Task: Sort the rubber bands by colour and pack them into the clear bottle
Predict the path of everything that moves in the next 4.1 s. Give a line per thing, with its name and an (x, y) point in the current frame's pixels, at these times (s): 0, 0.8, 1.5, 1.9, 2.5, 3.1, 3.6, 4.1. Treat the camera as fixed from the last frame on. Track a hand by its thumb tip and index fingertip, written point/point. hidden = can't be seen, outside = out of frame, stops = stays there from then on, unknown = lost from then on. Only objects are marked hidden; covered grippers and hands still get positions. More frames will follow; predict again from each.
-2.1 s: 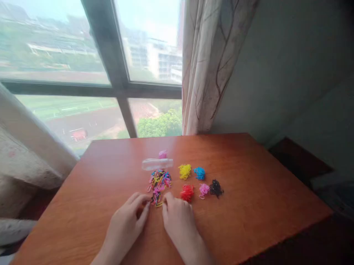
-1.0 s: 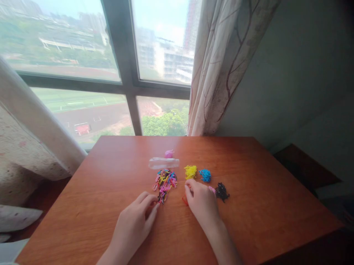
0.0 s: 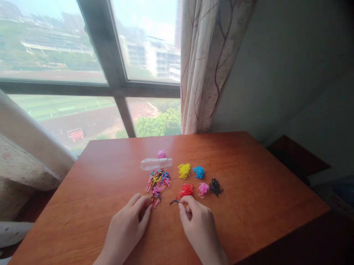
black rubber band: (174, 202) (214, 193) hidden hidden hidden hidden hidden hidden
black rubber band: (152, 199) (180, 213) (217, 186) hidden hidden hidden hidden hidden
pink rubber band: hidden hidden hidden hidden hidden (160, 198) (168, 199) (206, 193)
left hand: (149, 206)/(151, 206) (177, 215)/(181, 219) (215, 188)/(214, 190) (202, 185)/(203, 183) (153, 204)/(153, 202) (149, 206)/(150, 209) (149, 206)/(150, 210) (153, 207)/(154, 211)
right hand: (183, 204)/(180, 208) (216, 197)/(213, 200) (225, 202)/(221, 200) (222, 205)/(218, 203) (169, 213)/(165, 212) (164, 203)/(162, 203) (176, 202)/(172, 204) (211, 197)/(209, 198)

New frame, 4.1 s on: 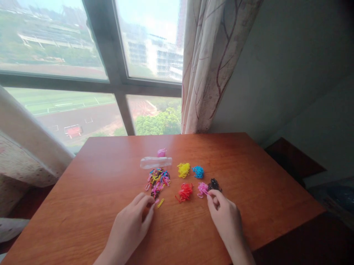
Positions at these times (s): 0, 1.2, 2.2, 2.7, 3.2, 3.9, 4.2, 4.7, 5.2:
pink rubber band: (157, 202) (202, 187) hidden hidden hidden hidden hidden hidden hidden
yellow rubber band: (160, 203) (160, 203) (159, 206) (185, 172) hidden hidden hidden hidden hidden
black rubber band: hidden (150, 196) (149, 197) (149, 196) (150, 197) (150, 196) (152, 200) (173, 198) (220, 186)
left hand: (152, 205)/(153, 209) (196, 194)/(197, 196) (145, 198)/(147, 199) (144, 200)/(147, 201) (145, 201)/(148, 203) (144, 201)/(146, 203) (147, 201)/(149, 202) (166, 200)/(170, 203) (217, 186)/(216, 188)
right hand: (210, 196)/(208, 197) (215, 201)/(210, 197) (167, 205)/(163, 207) (188, 172)/(187, 174) (174, 188)/(170, 190) (164, 204)/(160, 207) (193, 194)/(189, 197) (223, 191)/(219, 191) (229, 199)/(223, 197)

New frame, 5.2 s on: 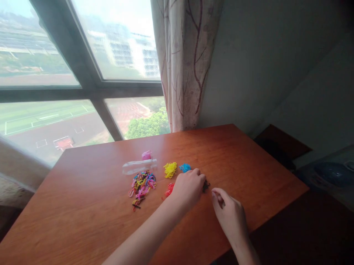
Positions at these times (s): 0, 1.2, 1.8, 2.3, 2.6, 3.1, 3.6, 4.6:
yellow rubber band: hidden hidden hidden hidden (149, 193) (147, 193) (171, 170) hidden
pink rubber band: hidden hidden hidden hidden hidden (139, 196) (139, 196) (190, 186)
left hand: (202, 183)/(203, 185) (138, 198)/(140, 200) (133, 200)/(137, 198) (133, 203)/(138, 196) (133, 201)/(139, 198) (132, 200)/(139, 197) (136, 201)/(138, 202) (187, 187)/(191, 187)
right hand: (215, 194)/(211, 193) (154, 199)/(152, 199) (153, 197)/(150, 198) (154, 195)/(154, 195) (154, 195)/(153, 196) (153, 197)/(151, 199) (172, 171)/(171, 171) (189, 217)/(182, 220)

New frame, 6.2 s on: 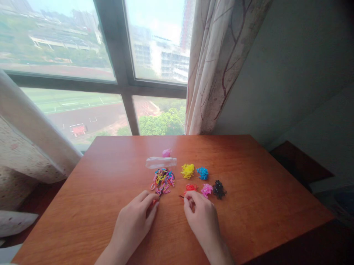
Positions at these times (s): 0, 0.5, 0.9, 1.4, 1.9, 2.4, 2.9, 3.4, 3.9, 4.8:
black rubber band: (182, 197) (225, 193) (223, 190) hidden hidden hidden hidden hidden hidden hidden
black rubber band: (159, 194) (161, 192) (163, 196) (184, 194) (224, 187) hidden hidden hidden hidden hidden
red rubber band: hidden hidden hidden hidden (157, 199) (155, 198) (154, 198) (160, 203) (183, 199) hidden
left hand: (155, 204)/(158, 203) (158, 197)/(160, 199) (160, 199)/(163, 199) (179, 195)/(181, 198) (219, 185)/(221, 188) (182, 188)/(184, 190) (153, 202)/(151, 201) (155, 204)/(154, 210) (177, 198)/(179, 203) (153, 199)/(157, 199)
right hand: (188, 200)/(185, 203) (229, 197)/(228, 198) (227, 192)/(224, 192) (207, 207)/(201, 206) (195, 219)/(189, 223) (192, 220)/(184, 222) (171, 204)/(168, 204) (175, 214)/(170, 214) (179, 224)/(173, 228) (172, 200)/(170, 193)

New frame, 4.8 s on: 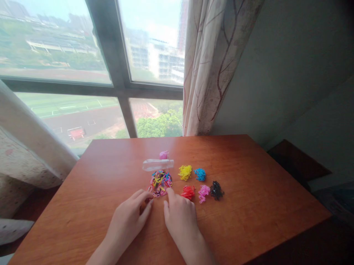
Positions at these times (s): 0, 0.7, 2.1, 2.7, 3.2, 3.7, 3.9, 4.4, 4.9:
pink rubber band: (165, 191) (190, 198) hidden hidden hidden hidden hidden hidden hidden
black rubber band: hidden hidden hidden (159, 193) (162, 195) (218, 191) (218, 192) hidden hidden
pink rubber band: hidden hidden hidden hidden (150, 194) (156, 197) (158, 198) (201, 191) hidden
left hand: (150, 202)/(154, 203) (148, 202)/(153, 205) (151, 200)/(155, 200) (147, 200)/(150, 201) (147, 199)/(149, 202) (151, 201)/(153, 204) (153, 201)/(155, 204) (197, 197)/(196, 200) (190, 191)/(191, 194)
right hand: (170, 203)/(167, 196) (195, 201)/(193, 204) (171, 204)/(167, 206) (163, 197)/(160, 194) (169, 199)/(164, 199) (221, 192)/(219, 191) (222, 195)/(219, 193) (211, 216)/(204, 214) (211, 218)/(203, 215)

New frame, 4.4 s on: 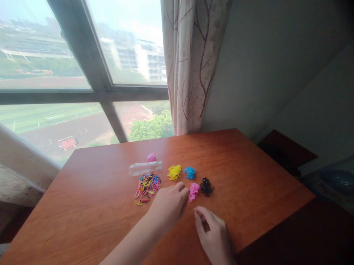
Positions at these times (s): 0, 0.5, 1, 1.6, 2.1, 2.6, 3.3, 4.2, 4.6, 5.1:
yellow rubber band: (138, 203) (138, 203) (138, 203) (137, 205) (141, 201) (172, 172) hidden hidden hidden hidden
red rubber band: hidden hidden (145, 201) (145, 201) hidden hidden (144, 200) (177, 200) hidden hidden
left hand: (185, 197)/(185, 201) (179, 192)/(180, 194) (135, 204)/(138, 205) (132, 205)/(136, 207) (135, 205)/(138, 207) (170, 172)/(172, 174) (131, 204)/(136, 206) (132, 207)/(138, 210) (133, 207)/(139, 210) (138, 204)/(142, 208)
right hand: (199, 215)/(193, 213) (200, 216)/(192, 215) (183, 219)/(176, 220) (158, 216)/(152, 221) (158, 222)/(153, 228) (158, 231)/(151, 236) (155, 204)/(150, 206) (182, 198)/(181, 203) (181, 204)/(179, 209) (159, 211)/(155, 211)

